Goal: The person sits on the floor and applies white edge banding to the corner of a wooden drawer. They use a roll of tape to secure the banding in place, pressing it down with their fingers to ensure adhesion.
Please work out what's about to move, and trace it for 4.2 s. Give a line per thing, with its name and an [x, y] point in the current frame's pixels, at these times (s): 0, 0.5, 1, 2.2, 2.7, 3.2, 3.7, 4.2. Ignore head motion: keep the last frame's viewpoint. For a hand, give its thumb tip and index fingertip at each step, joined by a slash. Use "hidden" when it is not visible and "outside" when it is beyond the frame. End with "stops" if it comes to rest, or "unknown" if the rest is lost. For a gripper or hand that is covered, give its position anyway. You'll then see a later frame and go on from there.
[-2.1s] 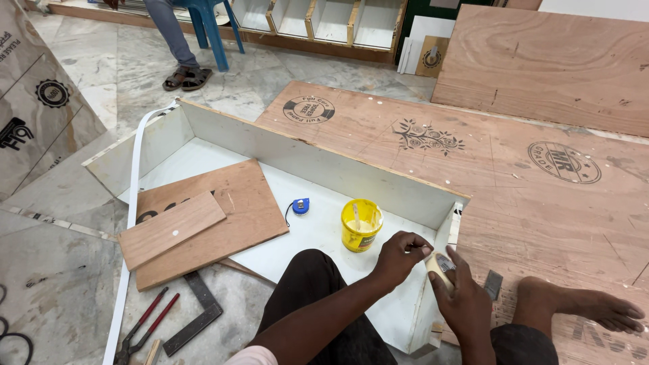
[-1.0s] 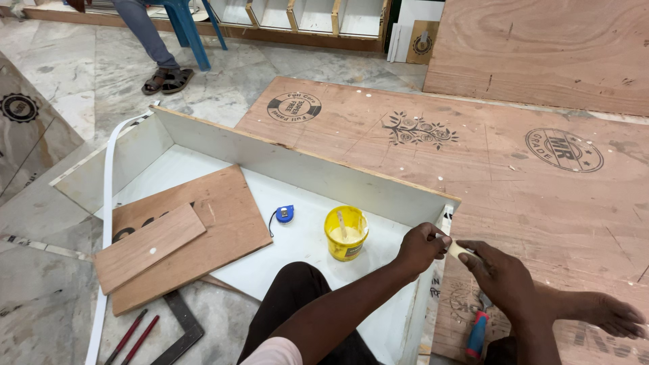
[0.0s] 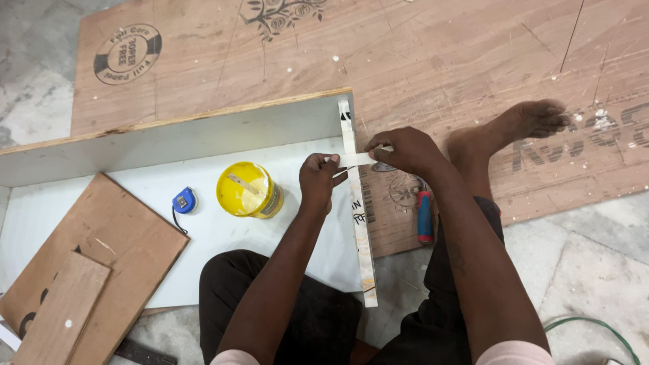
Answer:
roll of masking tape: [384, 162] [386, 167] [385, 168] [380, 178] [381, 182] stops
left hand: [336, 156]/[337, 158] [336, 160]/[337, 164] [336, 159]/[337, 163] [339, 164]/[342, 168] [342, 166]/[345, 172] [349, 167]/[347, 169] [346, 169]/[364, 157] [364, 172]/[364, 170]
right hand: [372, 155]/[370, 149] [375, 161]/[371, 154] [374, 160]/[373, 155] [362, 167]/[365, 163] [363, 169]/[366, 168] stops

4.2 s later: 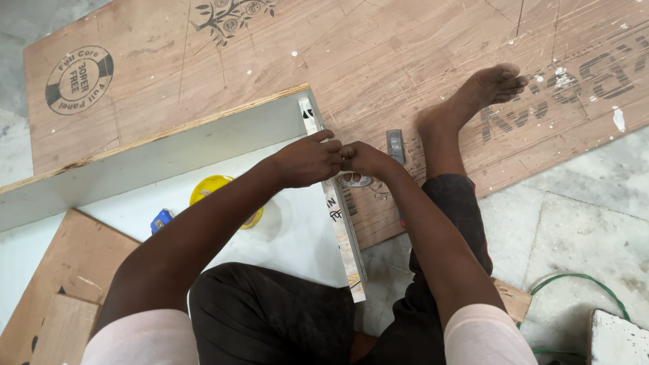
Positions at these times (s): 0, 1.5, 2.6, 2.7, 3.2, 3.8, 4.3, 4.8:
roll of masking tape: [355, 177] [352, 169] [346, 163] [346, 162] [357, 179] [329, 206] [331, 202] [339, 190]
left hand: [331, 171]/[332, 168] [307, 165]/[330, 162] [313, 159]/[317, 144] [315, 158]/[318, 144] [304, 193]/[308, 187] [325, 191]/[316, 177] [313, 190]/[315, 191] [303, 191]/[306, 195]
right hand: [337, 167]/[336, 168] [344, 160]/[353, 148] [329, 155]/[344, 158] [329, 156]/[346, 159] [355, 175]/[354, 163] [319, 221]/[317, 188] [331, 210]/[331, 193] [322, 192]/[329, 186]

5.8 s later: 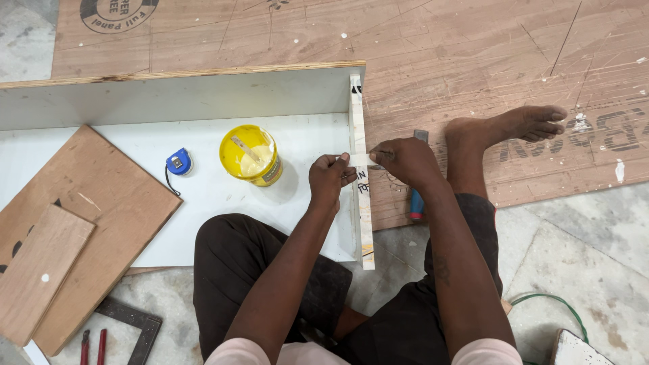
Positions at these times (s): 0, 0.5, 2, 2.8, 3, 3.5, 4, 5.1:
roll of masking tape: [384, 159] [380, 165] [383, 180] [388, 187] [393, 185] [396, 193] [387, 198] [390, 174]
left hand: [346, 155]/[347, 160] [345, 155]/[346, 161] [368, 176]/[378, 173] [371, 181]/[375, 185] [372, 183]/[372, 183] [375, 188]/[375, 187] [367, 182]/[373, 185] [349, 163]/[350, 153]
right hand: [372, 157]/[376, 155] [369, 160]/[370, 155] [378, 168]/[370, 155] [384, 170]/[382, 166] [385, 166]/[383, 168] [390, 168]/[384, 175] [384, 179]/[392, 173] [385, 174]/[393, 160]

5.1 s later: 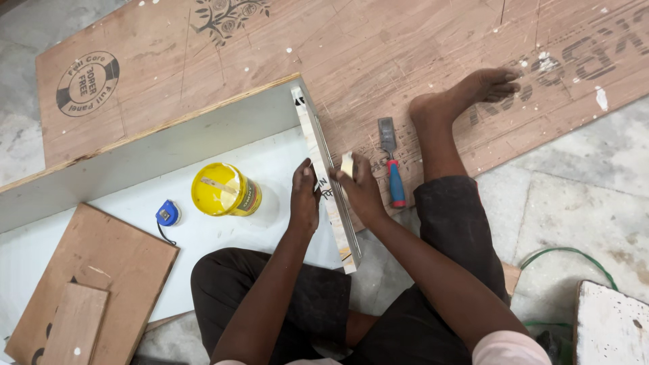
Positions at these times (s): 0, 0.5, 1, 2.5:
left hand: [306, 167]/[310, 157] [314, 168]/[316, 155] [328, 158]/[307, 152] [334, 162]/[299, 131]
right hand: [339, 169]/[349, 153] [337, 179]/[348, 159] [333, 177]/[344, 154] [334, 190]/[347, 163]

